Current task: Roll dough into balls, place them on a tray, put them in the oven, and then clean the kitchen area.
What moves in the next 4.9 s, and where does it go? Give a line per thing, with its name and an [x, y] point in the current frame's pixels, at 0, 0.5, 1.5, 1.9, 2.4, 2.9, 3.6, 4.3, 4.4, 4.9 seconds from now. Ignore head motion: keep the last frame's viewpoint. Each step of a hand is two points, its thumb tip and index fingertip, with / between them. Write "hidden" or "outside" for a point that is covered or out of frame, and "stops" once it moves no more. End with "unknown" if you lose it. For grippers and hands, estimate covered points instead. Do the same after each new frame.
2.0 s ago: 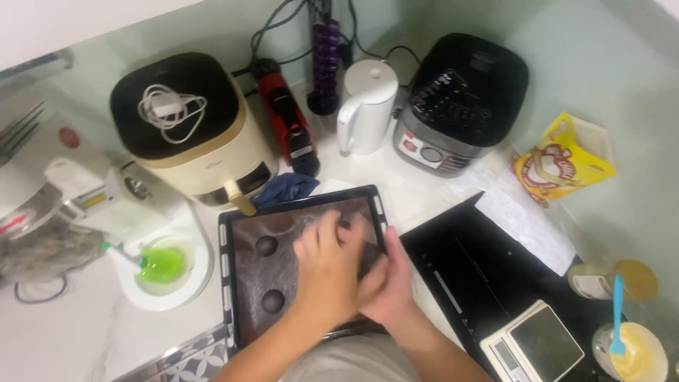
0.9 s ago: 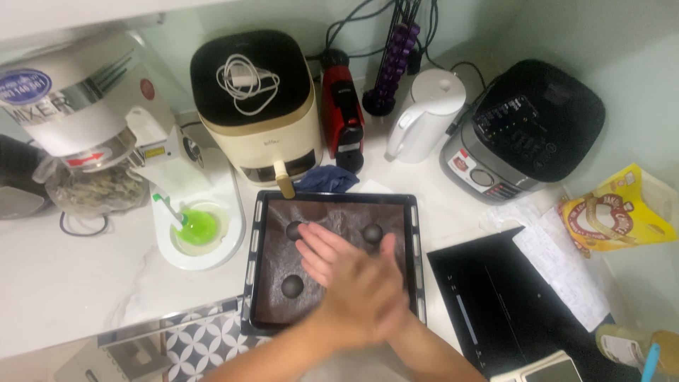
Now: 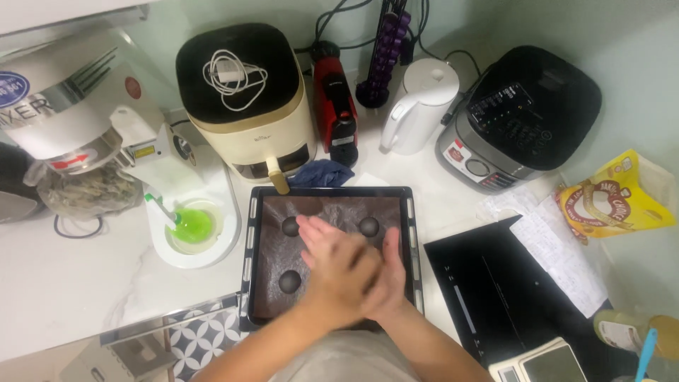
left hand: [387, 296]/[384, 277] [380, 300]/[377, 285] [382, 298]/[381, 281] [381, 291]/[383, 275] [384, 305]/[391, 291] [381, 290]/[378, 278] [395, 308]/[394, 291] [421, 302]/[407, 222] [394, 287]/[387, 212] [389, 304]/[397, 237]
right hand: [405, 223]/[316, 221] [416, 212]/[325, 208] [414, 215]/[321, 216] [417, 220]/[321, 220] [412, 212]/[318, 213] [409, 223]/[316, 221] [406, 220]/[312, 217] [380, 221]/[310, 222] [384, 215]/[312, 229] [357, 240]/[303, 245]

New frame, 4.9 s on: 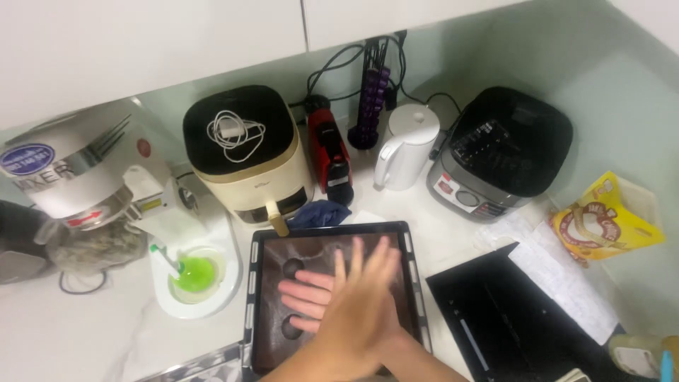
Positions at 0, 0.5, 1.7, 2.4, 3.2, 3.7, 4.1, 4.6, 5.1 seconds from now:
left hand: [388, 318]/[391, 250] [373, 297]/[372, 278] [367, 317]/[377, 301] [388, 319]/[385, 301] [385, 318]/[383, 297] [395, 315]/[391, 303] [389, 326]/[389, 305] [392, 320]/[399, 304] [379, 288]/[376, 279]
right hand: [353, 256]/[303, 264] [380, 238]/[301, 255] [398, 233]/[316, 234] [395, 236]/[310, 241] [405, 232]/[318, 237] [397, 238]/[307, 245] [407, 231]/[317, 237] [392, 234]/[311, 239] [403, 232]/[322, 233]

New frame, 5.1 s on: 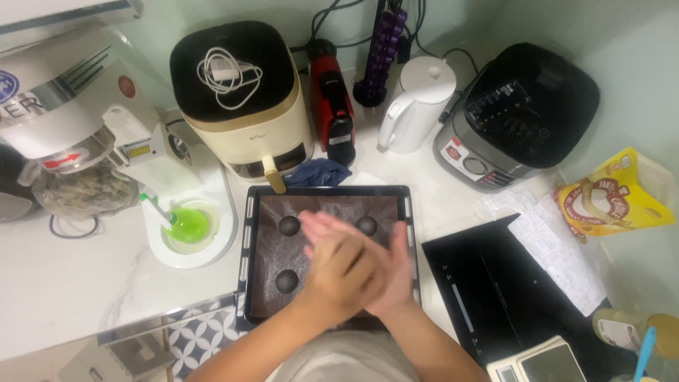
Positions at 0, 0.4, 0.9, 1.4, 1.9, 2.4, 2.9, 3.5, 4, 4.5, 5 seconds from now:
dark dough ball: hidden hidden hidden hidden [365, 259] [368, 283] [375, 286] hidden hidden hidden hidden
left hand: [378, 271]/[375, 263] [388, 297]/[392, 283] [378, 288]/[375, 271] [399, 297]/[395, 280] [370, 290]/[347, 240] [375, 296]/[374, 277] [375, 306]/[377, 271] [285, 294]/[284, 282] [301, 288]/[295, 266] [300, 286]/[293, 260] [366, 312]/[366, 292]
right hand: [407, 215]/[320, 211] [385, 219]/[310, 218] [406, 219]/[319, 216] [389, 221]/[318, 218] [396, 209]/[324, 210] [402, 247]/[359, 256] [397, 275]/[393, 266] [342, 294]/[341, 255] [317, 292]/[300, 257] [318, 219]/[264, 235] [366, 225]/[275, 226]

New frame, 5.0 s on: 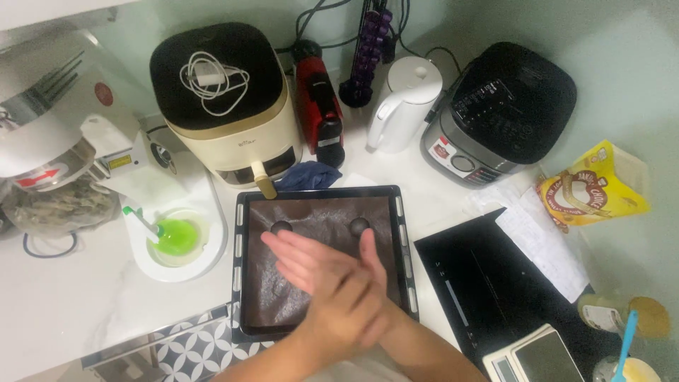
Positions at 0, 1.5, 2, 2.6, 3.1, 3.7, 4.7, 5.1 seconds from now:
left hand: [377, 315]/[376, 294] [363, 315]/[362, 295] [364, 306]/[364, 289] [369, 292]/[363, 279] [360, 303]/[355, 284] [374, 304]/[366, 287] [357, 301]/[356, 291] [336, 294]/[315, 261]
right hand: [375, 227]/[280, 233] [364, 217]/[270, 232] [356, 224]/[265, 240] [359, 221]/[268, 235] [356, 221]/[272, 236] [353, 222]/[267, 238] [354, 213]/[268, 232] [347, 213]/[269, 235]

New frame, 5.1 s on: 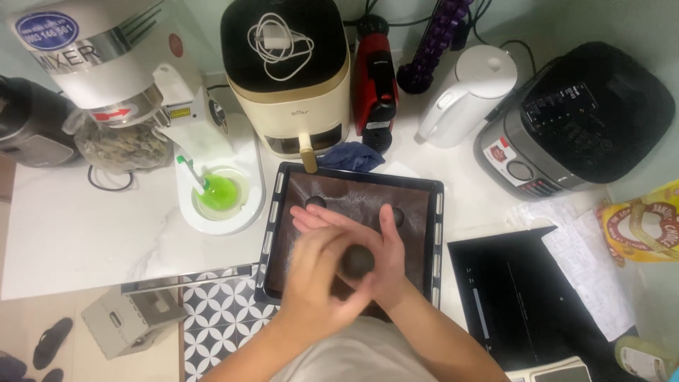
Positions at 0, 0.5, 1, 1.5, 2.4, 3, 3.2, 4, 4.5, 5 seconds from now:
dark dough ball: [358, 261] [329, 272] [310, 259] stops
dark dough ball: [315, 204] [315, 204] [315, 204] [315, 204] [323, 196] [315, 192] [367, 237] hidden hidden hidden
left hand: [368, 279]/[354, 242] [335, 283]/[330, 263] [313, 274]/[309, 249] [293, 230]/[297, 207] [321, 221]/[331, 197] [318, 206]/[318, 190] [370, 261]/[375, 231] [399, 299]/[400, 281] [392, 297]/[401, 283] [403, 303]/[410, 292]
right hand: [393, 201]/[310, 208] [346, 236]/[315, 257] [380, 285]/[388, 258] [410, 257]/[417, 233] [340, 253]/[323, 235] [330, 233]/[326, 217] [389, 193]/[325, 187] [428, 207]/[333, 200] [417, 215]/[318, 210] [415, 215]/[317, 209]

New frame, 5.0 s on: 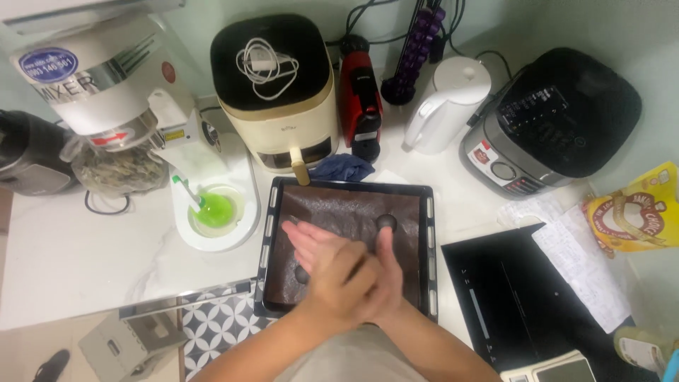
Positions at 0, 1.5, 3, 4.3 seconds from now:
dark dough ball: hidden hidden [359, 275] [308, 218]
left hand: [390, 311]/[395, 299] [396, 315]/[393, 298] [369, 306]/[354, 255] [268, 258]/[250, 257]
right hand: [396, 224]/[302, 224] [390, 222]/[299, 232] [386, 221]/[318, 232] [416, 291]/[435, 282]

